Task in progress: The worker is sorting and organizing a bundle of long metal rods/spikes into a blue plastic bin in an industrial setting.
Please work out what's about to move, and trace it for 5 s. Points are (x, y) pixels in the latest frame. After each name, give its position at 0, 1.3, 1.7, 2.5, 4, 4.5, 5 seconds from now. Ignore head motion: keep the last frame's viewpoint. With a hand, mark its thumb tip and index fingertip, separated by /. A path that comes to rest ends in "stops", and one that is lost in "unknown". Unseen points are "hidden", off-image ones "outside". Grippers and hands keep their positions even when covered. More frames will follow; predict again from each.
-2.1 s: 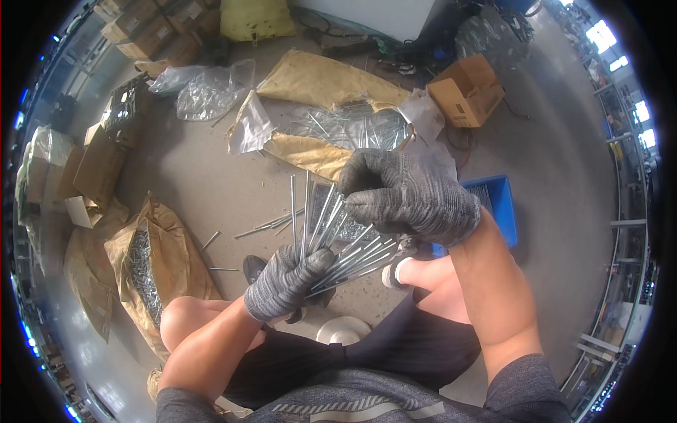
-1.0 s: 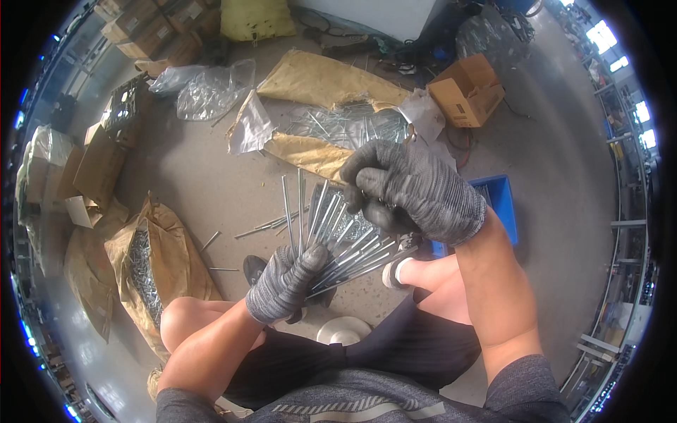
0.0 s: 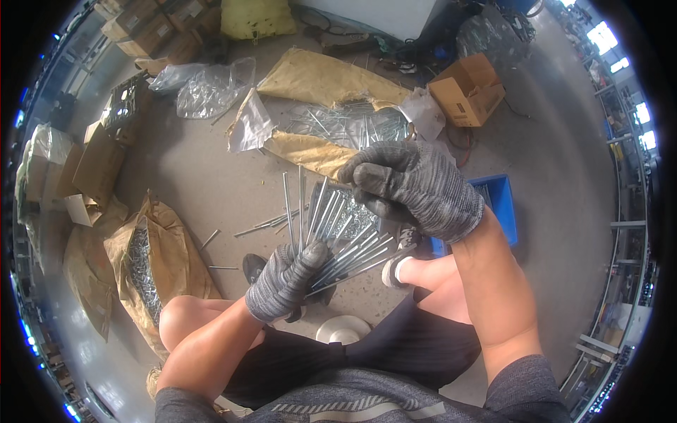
bundle of long metal rods: (330, 238) (342, 246) (340, 247) (335, 244) stops
left hand: (317, 243)/(332, 272) (328, 253)/(333, 282) (328, 257)/(333, 286) (320, 246)/(330, 279) (324, 257)/(335, 282) (314, 245)/(331, 282) (318, 246)/(331, 289)
right hand: (360, 173)/(348, 179) (368, 215)/(364, 213) (365, 212)/(359, 207) (365, 201)/(355, 188) (360, 217)/(356, 204) (361, 214)/(354, 202) (363, 211)/(350, 202)

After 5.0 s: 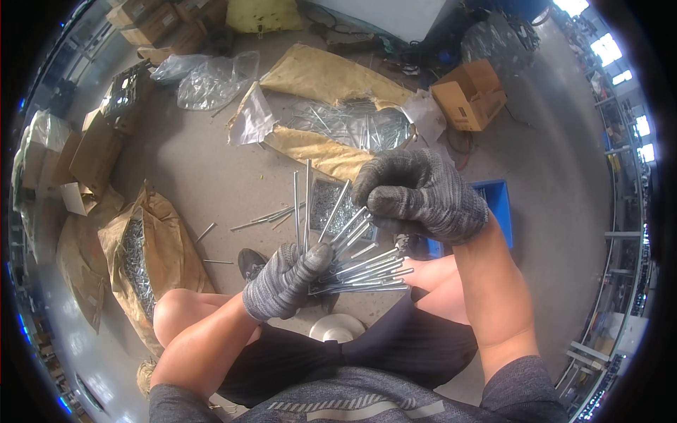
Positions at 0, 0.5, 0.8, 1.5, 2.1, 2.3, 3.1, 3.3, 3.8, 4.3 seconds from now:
bundle of long metal rods: (338, 244) (335, 241) (338, 246) (335, 243) (341, 247) (344, 249) (347, 258) stops
left hand: (323, 242)/(332, 286) (318, 240)/(336, 280) (319, 237)/(336, 283) (318, 241)/(334, 280) (328, 253)/(336, 282) (331, 253)/(338, 282) (336, 263)/(340, 289) stops
right hand: (373, 207)/(360, 197) (378, 202)/(366, 185) (373, 237)/(350, 207) (374, 227)/(356, 202) (379, 167)/(362, 166) (375, 173)/(360, 172) (366, 177)/(357, 194) (368, 181)/(357, 194) (374, 195)/(363, 194) (375, 193)/(363, 198)

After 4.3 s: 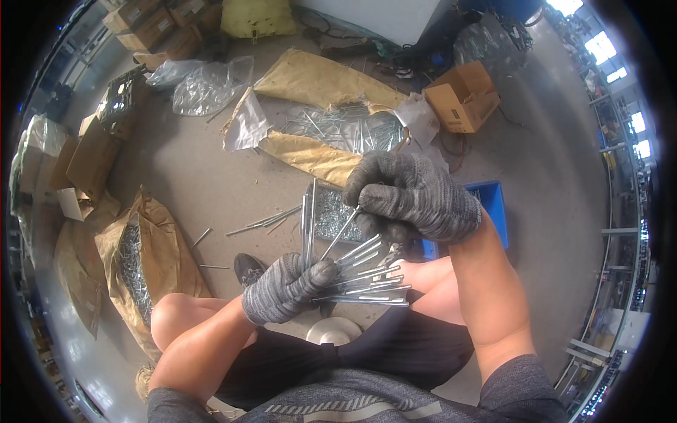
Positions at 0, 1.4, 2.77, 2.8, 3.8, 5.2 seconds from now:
bundle of long metal rods: (340, 261) (345, 273) (344, 275) (344, 274) (346, 294) (348, 294)
left hand: (331, 267)/(332, 295) (337, 285)/(340, 303) (333, 284)/(336, 307) (332, 285)/(337, 307) (321, 307)/(339, 316) (334, 302)/(333, 324)
right hand: (364, 196)/(353, 201) (357, 207)/(346, 200) (360, 178)/(342, 178) (358, 180)/(341, 181) (355, 216)/(336, 219) (356, 197)/(346, 200)

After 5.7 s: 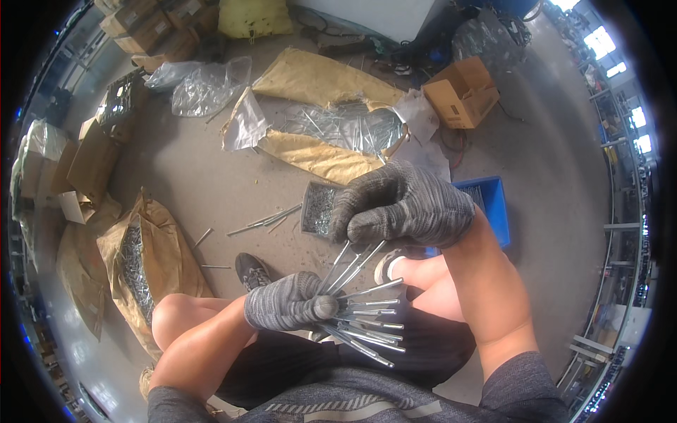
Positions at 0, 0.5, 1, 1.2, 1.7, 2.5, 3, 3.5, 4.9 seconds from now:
bundle of long metal rods: (350, 298) (346, 285) (294, 227) (287, 221) (322, 233) (327, 228) (329, 226) (328, 227) (320, 192)
left hand: (335, 306)/(337, 324) (326, 298)/(330, 310) (277, 248)/(301, 260) (269, 238)/(298, 256) (316, 254)/(326, 265) (328, 246)/(331, 256) (330, 249)/(334, 250) (341, 266)/(337, 238) (222, 182)/(302, 159)
right hand: (348, 229)/(336, 228) (337, 171)/(345, 195) (344, 192)/(341, 189) (351, 199)/(332, 189) (312, 199)/(310, 175) (321, 211)/(320, 193) (318, 202)/(323, 184) (321, 221)/(319, 200) (269, 209)/(263, 162)

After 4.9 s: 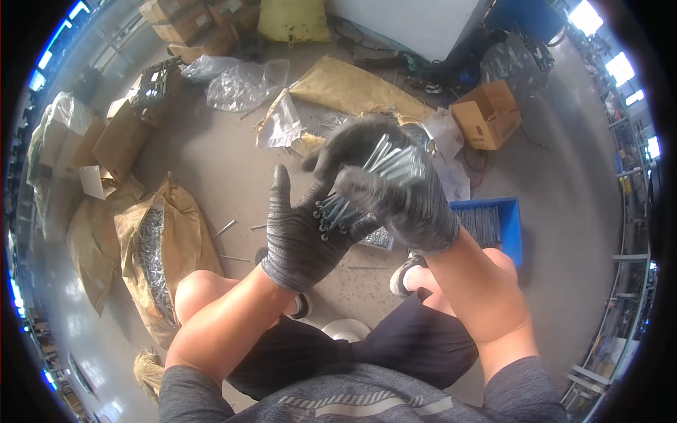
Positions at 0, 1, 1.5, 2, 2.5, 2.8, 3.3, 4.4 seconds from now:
bundle of long metal rods: (368, 185) (352, 191) (357, 217) (493, 248) (475, 228) hidden hidden hidden
single metal rod: (367, 268) (367, 268) (367, 268) (367, 268) (367, 268) (367, 268) (367, 268) (489, 238)
left hand: (272, 168)/(349, 157) (291, 181)/(307, 185) (345, 184)/(342, 189) (359, 196)/(354, 194) (364, 201)/(355, 206) (367, 214)/(362, 215) (331, 233)/(328, 217) (346, 241)/(348, 227)
right hand: (333, 189)/(327, 151) (356, 196)/(324, 206) (370, 242)/(369, 244) (482, 242)/(484, 247) (471, 230)/(472, 230) (476, 223)/(477, 223) (373, 269)/(374, 268) (492, 231)/(490, 231)

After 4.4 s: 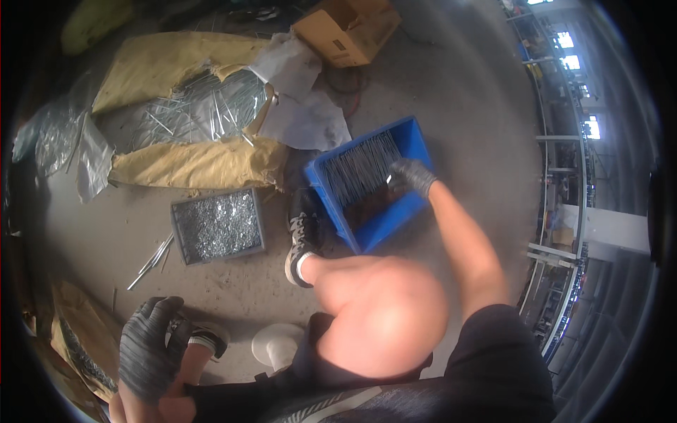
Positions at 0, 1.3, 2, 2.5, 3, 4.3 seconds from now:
handful of long metal rods: hidden hidden (233, 111) (222, 110) (250, 104) hidden
left hand: (184, 326)/(176, 306) (188, 324)/(180, 301) (188, 325)/(182, 298) (196, 335)/(187, 306) (205, 335)/(199, 309) (33, 307)/(28, 291)
right hand: (392, 168)/(389, 167) (253, 94)/(247, 88) (250, 106)/(250, 104) (243, 104)/(239, 99) (250, 114)/(256, 104) unknown

